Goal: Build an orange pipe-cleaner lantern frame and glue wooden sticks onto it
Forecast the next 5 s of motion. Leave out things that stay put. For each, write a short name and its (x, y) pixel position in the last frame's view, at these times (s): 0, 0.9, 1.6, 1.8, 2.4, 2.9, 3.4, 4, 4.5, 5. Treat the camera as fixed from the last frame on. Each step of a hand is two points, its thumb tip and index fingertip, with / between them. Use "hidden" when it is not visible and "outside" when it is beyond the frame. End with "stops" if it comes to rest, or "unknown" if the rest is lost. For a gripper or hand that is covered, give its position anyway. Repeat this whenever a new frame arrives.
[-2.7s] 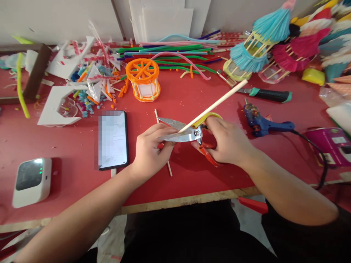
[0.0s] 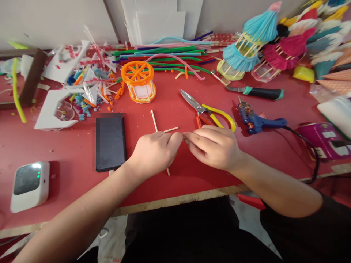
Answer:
long wooden stick: (183, 136) (186, 128) (189, 124) (202, 121) (193, 124) (186, 129) (188, 131) (188, 125) (187, 123) (174, 119)
short wooden stick piece: hidden hidden (174, 131) (175, 127) (177, 132) (179, 133) (179, 136) (181, 135) (182, 136) (177, 136)
left hand: (172, 141)/(171, 148) (163, 126)/(167, 122) (165, 132)/(169, 132) (166, 128)/(173, 128) (174, 135)/(175, 136) (175, 135)/(177, 134) (174, 137)/(175, 139) (181, 136)/(182, 137) (193, 141)/(184, 139) (184, 135)/(176, 134)
right hand: (190, 141)/(181, 141) (195, 128)/(185, 128) (198, 128)/(184, 128) (208, 123)/(192, 117) (185, 132)/(182, 131) (179, 134)/(178, 138) (180, 135)/(179, 141) (179, 139)/(180, 143) (179, 144)/(183, 147) (183, 146)/(180, 149)

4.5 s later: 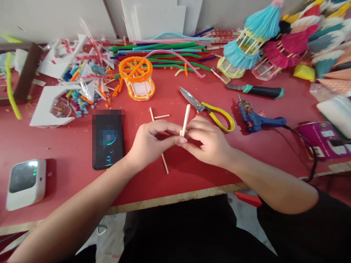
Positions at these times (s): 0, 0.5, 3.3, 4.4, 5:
scissors with yellow and red handles: (201, 107) (201, 107) hidden (215, 151) (215, 139)
long wooden stick: (186, 121) (172, 116) (180, 136) (180, 136) (186, 121)
short wooden stick piece: (181, 134) (176, 134) (173, 151) (172, 151) (172, 138)
left hand: (191, 140)/(183, 137) (182, 133)/(175, 133) (179, 154)/(184, 134) (179, 154)/(184, 133) (178, 141)/(176, 126)

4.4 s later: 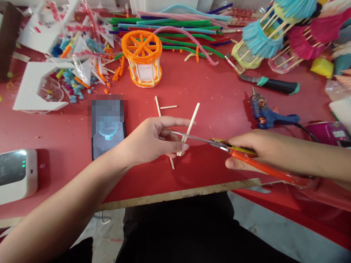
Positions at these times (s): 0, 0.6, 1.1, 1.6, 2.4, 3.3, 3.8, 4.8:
scissors with yellow and red handles: (225, 147) (225, 134) (225, 99) (201, 120) (201, 123) stops
long wooden stick: (190, 129) (196, 113) (213, 46) (185, 93) (201, 111) (204, 111) (207, 114) (200, 116)
short wooden stick piece: (180, 145) (181, 131) (175, 125) stops
left hand: (189, 149)/(193, 126) (188, 134)/(185, 117) (183, 129)/(174, 113) (176, 118)/(175, 114) (173, 127)/(183, 126) (171, 128)/(182, 131) (172, 131)/(184, 133) (172, 128)/(187, 131)
right hand: (219, 166)/(239, 165) (214, 151)/(236, 153) (210, 116)/(238, 122) (196, 133)/(210, 129) (201, 135)/(210, 127) (204, 139)/(214, 129) (203, 137)/(208, 127) (205, 136)/(209, 127)

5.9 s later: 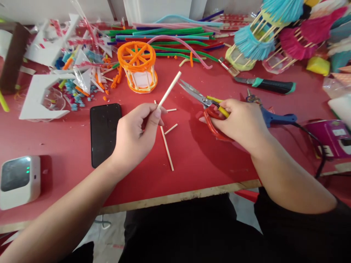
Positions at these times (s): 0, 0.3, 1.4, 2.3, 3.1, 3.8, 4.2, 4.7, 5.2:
long wooden stick: (167, 94) (176, 108) (185, 136) (194, 132) (183, 132) (183, 135) (184, 136) (186, 134) (182, 131)
short wooden stick piece: hidden hidden hidden (177, 126) (180, 132) (181, 135) (182, 136) (183, 135) (180, 133)
left hand: (157, 112)/(163, 117) (162, 119)/(165, 120) (174, 138)/(174, 141) (175, 127)/(177, 123) (175, 135)/(178, 136) (179, 137)/(181, 137) (181, 136)/(182, 139) (180, 136)/(183, 136) (180, 136)/(178, 136)
right hand: (203, 119)/(216, 116) (210, 113)/(213, 109) (187, 138)/(187, 142) (190, 129)/(183, 129) (181, 134)/(180, 138) (180, 135)/(181, 141) (179, 134)/(179, 139) (197, 128)/(186, 127) (210, 121)/(216, 110)

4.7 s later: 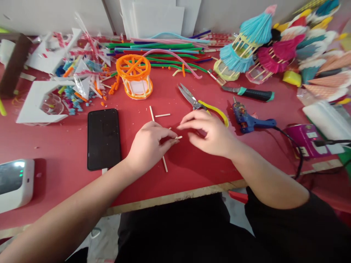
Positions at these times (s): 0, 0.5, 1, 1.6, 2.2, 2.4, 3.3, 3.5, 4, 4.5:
scissors with yellow and red handles: (197, 104) (197, 104) (201, 110) (227, 145) (221, 151) (221, 149) (222, 152) (222, 152) (219, 155) hidden
long wooden stick: (180, 137) (176, 134) (178, 135) (181, 145) (179, 147) (179, 145) (180, 148) (180, 148) (180, 148) hidden
short wooden stick piece: (177, 138) (174, 136) (176, 137) (178, 150) (176, 151) (176, 149) (176, 153) (176, 153) (175, 153) (167, 123)
left hand: (175, 139)/(177, 139) (174, 139)/(172, 139) (176, 139)/(175, 138) (184, 152)/(183, 156) (186, 156)/(181, 156) (185, 155)/(182, 153) (185, 158)/(184, 157) (185, 159)/(184, 158) (184, 158)/(184, 158) (168, 127)/(167, 125)
right hand: (189, 131)/(180, 131) (203, 126)/(207, 115) (209, 122)/(215, 116) (222, 163)/(238, 160) (217, 170)/(238, 164) (217, 169)/(237, 162) (221, 171)/(239, 164) (222, 171)/(238, 165) (210, 171)/(234, 166) unknown

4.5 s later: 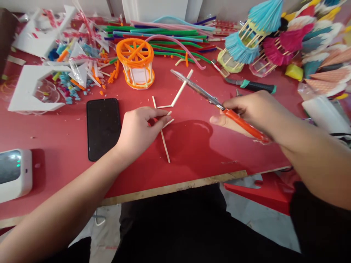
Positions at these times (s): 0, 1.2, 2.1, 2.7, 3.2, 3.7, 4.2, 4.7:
scissors with yellow and red handles: hidden (200, 118) (199, 120) (200, 122) (197, 123) (196, 126) (197, 123) (194, 125)
long wooden stick: hidden (171, 109) (175, 110) (176, 111) (177, 115) (178, 118) (179, 113) (180, 118)
left hand: (170, 118)/(169, 117) (170, 115)/(167, 116) (177, 119)/(176, 121) (175, 119)/(175, 124) (166, 123)/(175, 130) (162, 126)/(173, 135) (173, 122)/(175, 123) (161, 124)/(177, 125)

